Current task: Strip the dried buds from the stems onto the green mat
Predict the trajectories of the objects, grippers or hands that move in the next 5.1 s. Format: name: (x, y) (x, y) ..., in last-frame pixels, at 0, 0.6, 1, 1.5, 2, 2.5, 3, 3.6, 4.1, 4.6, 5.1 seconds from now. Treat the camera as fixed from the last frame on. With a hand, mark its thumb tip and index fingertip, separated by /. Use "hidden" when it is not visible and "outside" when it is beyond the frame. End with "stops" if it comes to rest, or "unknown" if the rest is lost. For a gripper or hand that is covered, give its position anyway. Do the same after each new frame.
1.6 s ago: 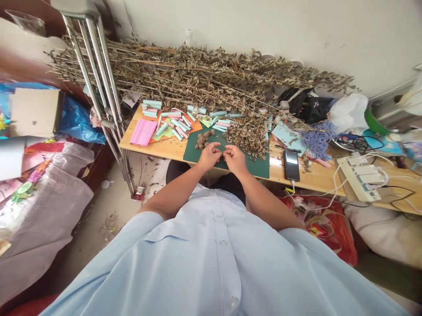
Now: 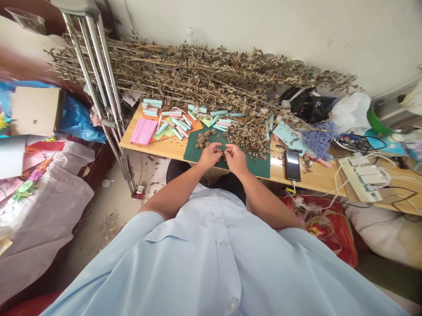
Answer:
small dried herb sprig: (223, 153) (223, 153) (224, 153) (225, 154) (225, 153) (224, 152) (224, 152) (225, 153) (225, 166) (228, 170) hidden
right hand: (226, 153)/(225, 146) (225, 152)/(227, 146) (226, 152)/(227, 146) (229, 149)/(231, 145) (228, 152)/(227, 144) (228, 151)/(228, 144) (226, 152)/(226, 145) (229, 151)/(230, 144) (226, 168)/(223, 166) (226, 170)/(223, 171) (245, 142)/(241, 140)

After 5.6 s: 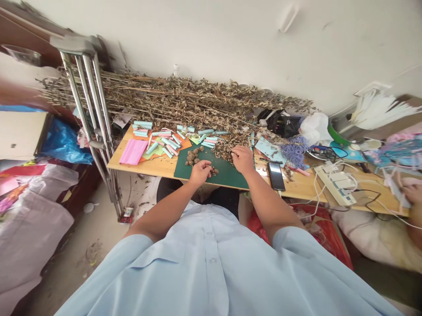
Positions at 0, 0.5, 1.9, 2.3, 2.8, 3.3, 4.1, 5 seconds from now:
small dried herb sprig: (231, 153) (238, 150) (215, 167) stops
right hand: (234, 153)/(230, 152) (239, 148)/(240, 148) (217, 164)/(218, 161) (217, 165)/(216, 162) (216, 163)/(219, 161) (215, 166)/(215, 163) (219, 164)/(221, 159) (218, 163)/(219, 160)

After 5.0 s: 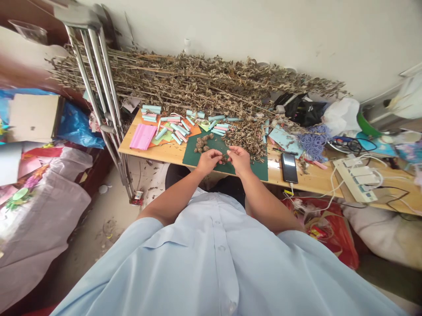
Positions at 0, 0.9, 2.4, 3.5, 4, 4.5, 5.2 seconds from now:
right hand: (228, 151)/(229, 148) (226, 154)/(228, 151) (224, 156)/(227, 146) (223, 157)/(225, 146) (223, 160)/(222, 147) (222, 159)/(224, 147) (226, 158)/(227, 147)

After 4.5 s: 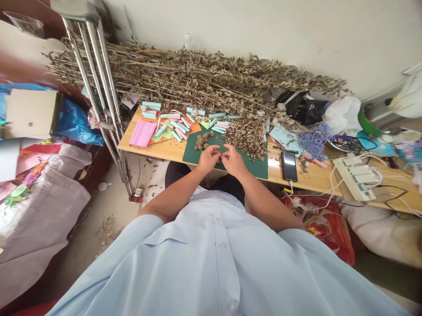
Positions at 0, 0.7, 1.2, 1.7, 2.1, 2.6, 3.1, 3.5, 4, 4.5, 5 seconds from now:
small dried herb sprig: (221, 154) (222, 154) (224, 154) (222, 154) (223, 156) (226, 167) hidden hidden hidden hidden hidden
small dried herb sprig: hidden hidden hidden hidden hidden hidden hidden hidden hidden (247, 139) (239, 144)
right hand: (222, 157)/(224, 145) (226, 156)/(228, 145) (229, 152)/(230, 144) (224, 153)/(226, 146) (226, 157)/(225, 152) (225, 169)/(222, 167) (235, 147)/(234, 141) (240, 141)/(238, 138) (232, 140)/(230, 133) (250, 140)/(248, 138) (242, 141)/(243, 139)

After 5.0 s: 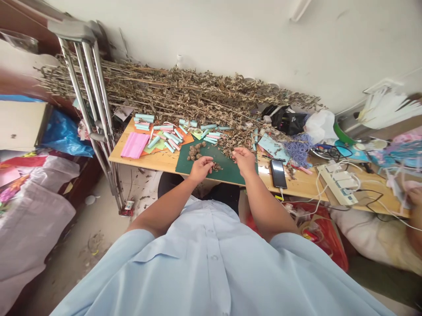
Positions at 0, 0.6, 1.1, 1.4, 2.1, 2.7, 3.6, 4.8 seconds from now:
small dried herb sprig: (231, 154) (215, 163) (215, 164) (216, 164) stops
right hand: (233, 151)/(234, 149) (216, 162)/(217, 158) (217, 163)/(218, 159) (220, 161)/(221, 158) (224, 160)/(225, 157) (223, 162)/(225, 159) (221, 161)/(223, 157) (220, 161)/(222, 158)

